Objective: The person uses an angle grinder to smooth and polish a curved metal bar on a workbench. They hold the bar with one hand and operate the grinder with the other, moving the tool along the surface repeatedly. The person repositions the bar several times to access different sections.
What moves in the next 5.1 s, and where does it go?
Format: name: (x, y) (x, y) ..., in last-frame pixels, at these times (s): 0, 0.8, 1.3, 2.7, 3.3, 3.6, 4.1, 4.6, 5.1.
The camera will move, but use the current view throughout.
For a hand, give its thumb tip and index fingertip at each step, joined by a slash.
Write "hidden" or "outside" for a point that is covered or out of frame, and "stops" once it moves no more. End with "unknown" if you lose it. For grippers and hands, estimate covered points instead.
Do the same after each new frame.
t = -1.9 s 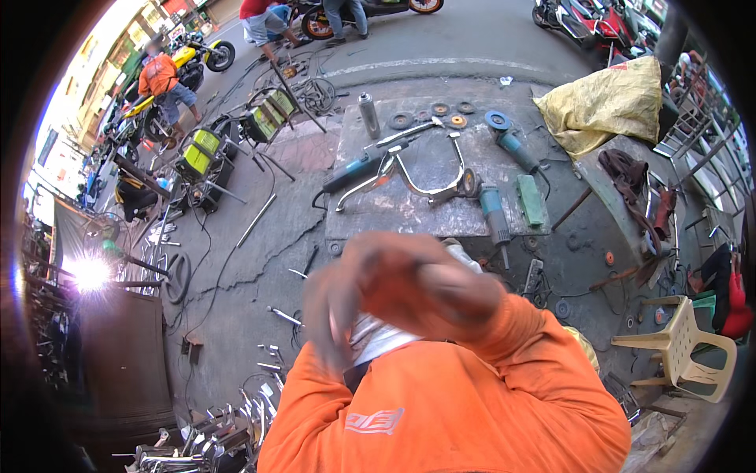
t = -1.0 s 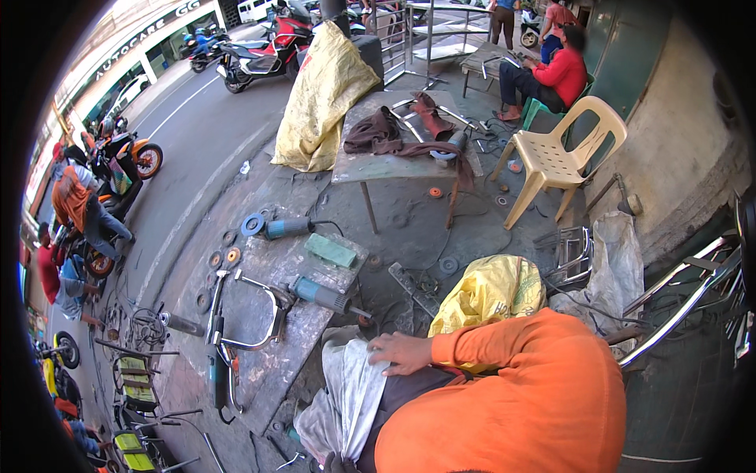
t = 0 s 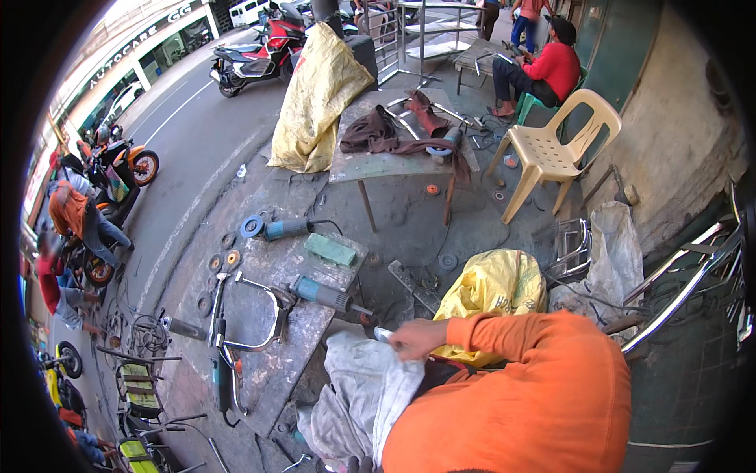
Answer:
teal angle grinder with orange disc: (320, 293) (320, 293) (320, 293) (313, 291) (339, 400) (352, 408) (372, 372) stops
light grey cloth: (360, 393) (362, 396) (360, 396) (359, 409) stops
left hand: (369, 449)/(353, 446) (341, 425)/(326, 422) (340, 427)/(328, 425) (333, 427)/(322, 423) (300, 400)/(304, 392) (291, 422)/(304, 410) (290, 403)/(291, 400) (314, 404)/(309, 404) (314, 404)/(309, 404)
right hand: (402, 357)/(403, 349) (362, 384)/(347, 361) (362, 382)/(346, 359) (321, 306)/(321, 288) (353, 404)/(350, 395) (334, 396)/(342, 426) (360, 376)/(353, 379) (348, 374)/(350, 379) (344, 370)/(349, 377)

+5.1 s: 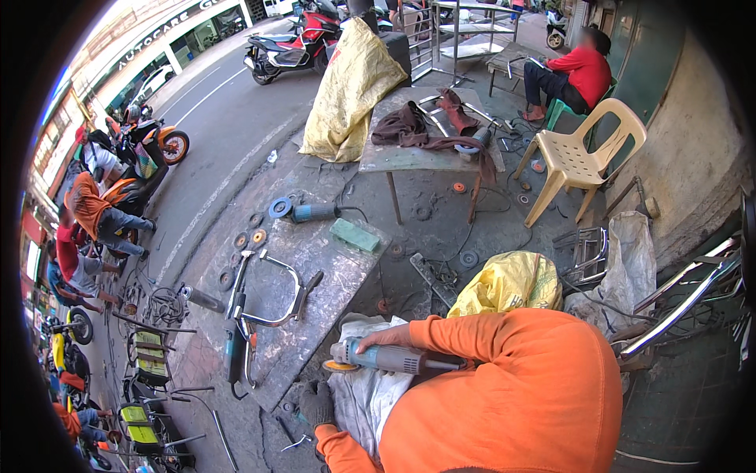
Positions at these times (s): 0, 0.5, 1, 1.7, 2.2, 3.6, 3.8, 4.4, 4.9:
left hand: (322, 384)/(318, 384) (322, 384)/(318, 384) (322, 384)/(317, 385) (320, 383)/(313, 381) (320, 384)/(313, 381) (320, 384)/(314, 381) (320, 384)/(314, 381) (310, 384)/(302, 382) (342, 363)/(330, 357)

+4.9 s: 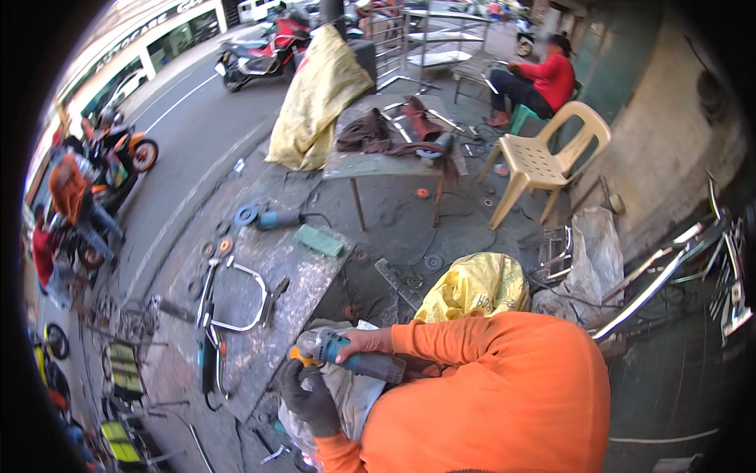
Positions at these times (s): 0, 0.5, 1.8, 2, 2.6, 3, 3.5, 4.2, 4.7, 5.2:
teal angle grinder with orange disc: (350, 356) (361, 323) (373, 244) (355, 240) (356, 232) (348, 245) (318, 314) (292, 313) (278, 321) (319, 298)
curved chrome metal bar: (229, 328) (229, 328) (243, 328) (248, 326) (261, 330) (261, 337) (256, 332) stops
left hand: (312, 367)/(299, 362) (367, 326)/(341, 314) (227, 319)/(213, 329) (230, 314)/(216, 326) (237, 318)/(236, 323) (237, 320)/(233, 327) (239, 332)/(231, 344) (245, 341)/(242, 344) (245, 345)/(240, 346) (243, 376)/(240, 381)
right hand: (338, 360)/(325, 352) (366, 339)/(366, 322) (363, 246)/(365, 243) (347, 242)/(349, 240) (349, 244)/(349, 238) (336, 255)/(339, 247) (303, 317)/(306, 312) (272, 313)/(281, 313) (259, 321)/(266, 319) (302, 300)/(310, 298)

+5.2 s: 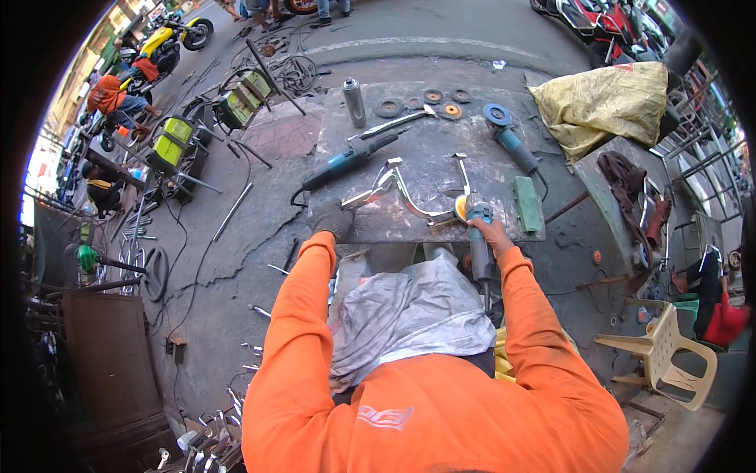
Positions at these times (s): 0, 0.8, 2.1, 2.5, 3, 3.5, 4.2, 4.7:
teal angle grinder with orange disc: (478, 236) (449, 247) (437, 225) (451, 234) (443, 221) (444, 230) (423, 242) (453, 256)
curved chrome metal bar: (403, 193) (400, 226) (397, 215) (394, 223) (396, 232) (397, 237) (401, 233) (397, 224)
left hand: (350, 210)/(341, 208) (384, 259)/(374, 262) (376, 268)/(372, 258) (380, 269)/(376, 264) stops
right hand: (468, 223)/(470, 226) (428, 228)/(429, 234) (413, 201)/(418, 206) (430, 235)/(436, 224) (424, 230)/(435, 213) (422, 235)/(432, 219) (408, 241)/(413, 233) (433, 258)/(443, 243)

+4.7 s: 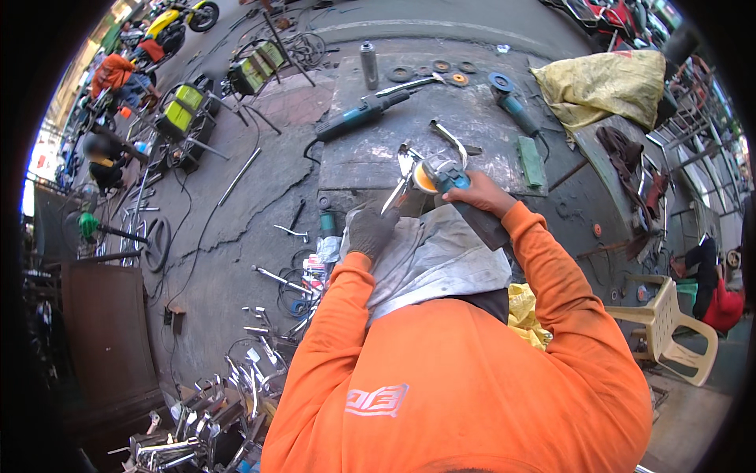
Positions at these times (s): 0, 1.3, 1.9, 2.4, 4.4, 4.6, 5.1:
teal angle grinder with orange disc: (463, 199) (453, 155) (453, 154) (462, 162) (512, 213) (518, 214) (511, 217)
curved chrome metal bar: (410, 169) (411, 182) (412, 180) (418, 177) (478, 168) (483, 169) (484, 175)
left hand: (396, 211)/(388, 210) (398, 214)/(387, 215) (400, 214)/(387, 219) (402, 212)/(392, 213) (470, 233)/(467, 228) (469, 239)/(468, 230) (464, 239)/(462, 234)
right hand: (445, 197)/(453, 188) (428, 165)/(444, 158) (427, 168)/(446, 153) (444, 170)/(456, 159) (500, 191)/(501, 193) (506, 194)/(506, 192) (502, 198)/(506, 194)

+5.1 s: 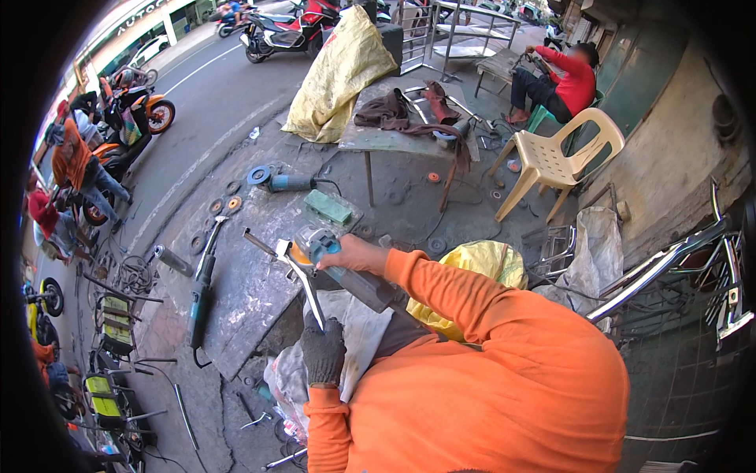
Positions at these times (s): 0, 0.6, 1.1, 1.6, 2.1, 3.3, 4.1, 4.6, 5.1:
teal angle grinder with orange disc: (343, 270) (327, 285) (332, 283) (303, 299) (352, 262) (311, 282) (320, 291) stops
curved chrome metal bar: (295, 267) (284, 283) (279, 280) (284, 271) (250, 317) (247, 281) (250, 285) (249, 291) (248, 293)
left hand: (331, 321)/(328, 318) (320, 335)/(316, 328) (323, 334)/(312, 323) (334, 342)/(319, 327) (274, 369)/(276, 367) (279, 317)/(290, 323) (282, 317)/(289, 321) (284, 324)/(293, 327) (280, 327)/(287, 331)
right hand: (319, 268)/(325, 257) (304, 284)/(317, 276) (308, 284)/(314, 277) (298, 315)/(296, 296) (332, 249)/(337, 254) (302, 257)/(297, 276) (315, 265)/(306, 285) stops

